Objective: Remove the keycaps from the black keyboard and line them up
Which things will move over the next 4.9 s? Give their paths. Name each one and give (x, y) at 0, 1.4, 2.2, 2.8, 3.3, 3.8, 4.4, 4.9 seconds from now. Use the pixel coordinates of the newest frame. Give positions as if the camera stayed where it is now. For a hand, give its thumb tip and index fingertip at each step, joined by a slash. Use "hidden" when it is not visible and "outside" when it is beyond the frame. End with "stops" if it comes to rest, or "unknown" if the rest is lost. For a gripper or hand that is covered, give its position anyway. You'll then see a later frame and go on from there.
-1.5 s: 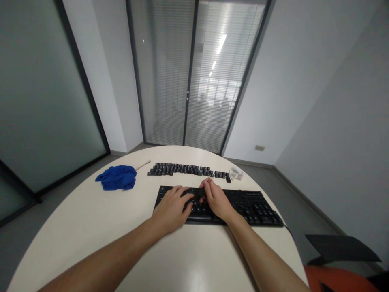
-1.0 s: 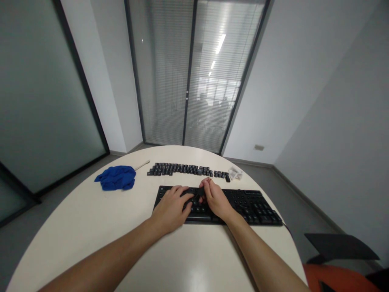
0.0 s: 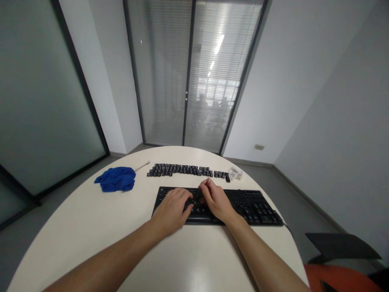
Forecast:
keycap puller: (203, 191) (203, 192) (203, 193) (207, 191) (209, 194) (215, 195) stops
black keycap: hidden (191, 200) (188, 194) (183, 192) (184, 193) (181, 188) (176, 173) (178, 175)
left hand: (191, 205)/(194, 201) (192, 200)/(196, 199) (191, 196)/(192, 193) (185, 195)/(188, 190) (183, 198)/(188, 193) (180, 191)/(182, 187) (175, 176)/(178, 173) (176, 176)/(179, 177)
right hand: (201, 185)/(200, 190) (202, 188)/(198, 193) (203, 187)/(198, 192) (210, 181)/(206, 186) (208, 182)/(207, 188) (215, 176)/(214, 187) stops

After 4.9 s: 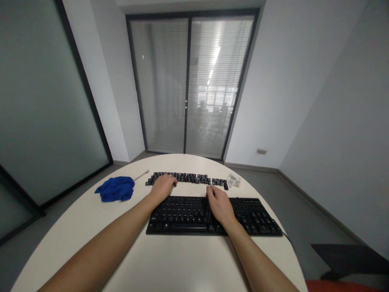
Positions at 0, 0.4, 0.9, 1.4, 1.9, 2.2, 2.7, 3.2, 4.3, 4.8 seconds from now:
black keyboard: (211, 215) (211, 215) (211, 215) (211, 215) (211, 215) (211, 215) (195, 213) (192, 212) (193, 211) (199, 213)
keycap puller: (208, 204) (208, 204) (208, 204) (208, 204) (208, 204) (210, 201) (201, 200) (195, 201) (183, 205) (190, 203)
left hand: (173, 185)/(177, 185) (174, 184)/(177, 183) (170, 184)/(176, 181) (172, 184)/(176, 183) (172, 183)/(174, 183) (190, 204)/(188, 194) (183, 217)/(180, 199) (179, 219)/(178, 200) (178, 221)/(179, 201) (187, 219)/(184, 205)
right hand: (208, 186)/(208, 199) (208, 186)/(209, 198) (209, 186)/(209, 198) (209, 185)/(209, 198) (209, 186)/(209, 198) (211, 183)/(210, 196) (201, 188)/(201, 195) (191, 194)/(191, 197) (179, 206)/(179, 207) (189, 197)/(186, 202)

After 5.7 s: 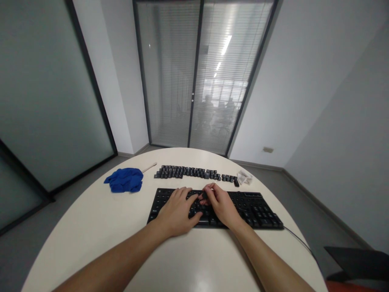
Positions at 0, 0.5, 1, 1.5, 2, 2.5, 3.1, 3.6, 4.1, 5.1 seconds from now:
keycap puller: (204, 195) (209, 191) (206, 191) (208, 192) (207, 192) (207, 194) (207, 195) (213, 191) stops
black keycap: hidden hidden (200, 201) (196, 197) (196, 197) (195, 197) (190, 193) stops
left hand: (201, 213)/(200, 197) (197, 206)/(199, 201) (197, 204)/(200, 200) (196, 198)/(197, 198) (193, 200)/(199, 195) (193, 195)/(198, 196) (190, 192)/(196, 192) (188, 195)/(193, 193) (186, 194)/(190, 192) (186, 194)/(190, 193)
right hand: (206, 187)/(204, 191) (210, 184)/(207, 187) (208, 187)/(206, 190) (207, 188)/(205, 190) (206, 190)/(202, 193) (205, 194)/(201, 195) (204, 194)/(200, 198) (210, 188)/(208, 193) (211, 187)/(210, 189) (213, 183)/(215, 188)

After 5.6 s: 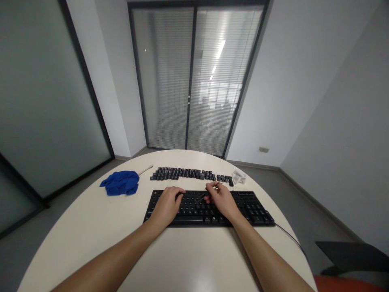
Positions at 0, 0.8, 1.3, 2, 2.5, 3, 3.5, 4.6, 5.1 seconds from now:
keycap puller: (209, 192) (212, 192) (213, 190) (215, 190) (214, 191) (215, 191) stops
black keycap: (182, 193) (182, 193) (182, 193) (182, 193) (183, 193) (183, 193) (182, 188) (182, 178) (181, 177)
left hand: (181, 195)/(185, 194) (181, 195)/(185, 194) (181, 195)/(185, 194) (181, 195)/(185, 194) (181, 195)/(185, 193) (181, 194)/(185, 193) (179, 189)/(183, 188) (182, 180)/(183, 180) (181, 178)/(183, 178)
right hand: (206, 184)/(208, 190) (207, 184)/(212, 193) (210, 182)/(215, 191) (211, 185)/(214, 192) stops

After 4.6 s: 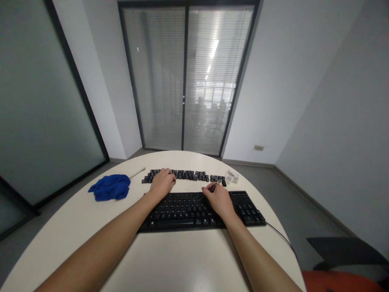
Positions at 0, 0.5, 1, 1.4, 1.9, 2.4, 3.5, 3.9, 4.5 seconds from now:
keycap puller: (209, 189) (209, 189) (205, 190) (201, 194) (196, 196) stops
left hand: (174, 181)/(176, 182) (174, 179)/(176, 179) (187, 208)/(188, 202) (183, 207)/(188, 202) (181, 209)/(189, 202) (181, 209)/(188, 202) (188, 210)/(192, 205) (189, 211)/(191, 205) (188, 205)/(188, 206)
right hand: (204, 188)/(207, 191) (204, 188)/(206, 191) (203, 185)/(205, 192) (198, 186)/(199, 196) (190, 192)/(193, 202) (188, 193)/(193, 202) (197, 186)/(198, 196) (202, 182)/(201, 191) (199, 184)/(201, 193)

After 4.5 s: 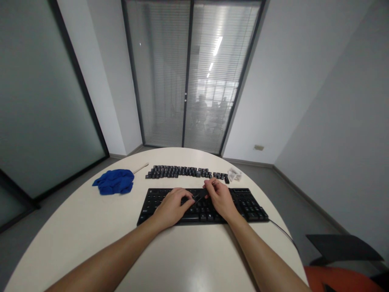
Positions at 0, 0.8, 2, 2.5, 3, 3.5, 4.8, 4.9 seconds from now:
black keycap: (194, 200) (194, 201) (186, 198) (186, 200) (185, 199) (182, 194) (182, 174) (181, 175)
left hand: (193, 200)/(193, 201) (192, 203)/(198, 202) (185, 202)/(191, 197) (187, 203)/(192, 200) (187, 203)/(190, 198) (183, 198)/(188, 192) (179, 175)/(184, 174) (178, 175)/(184, 173)

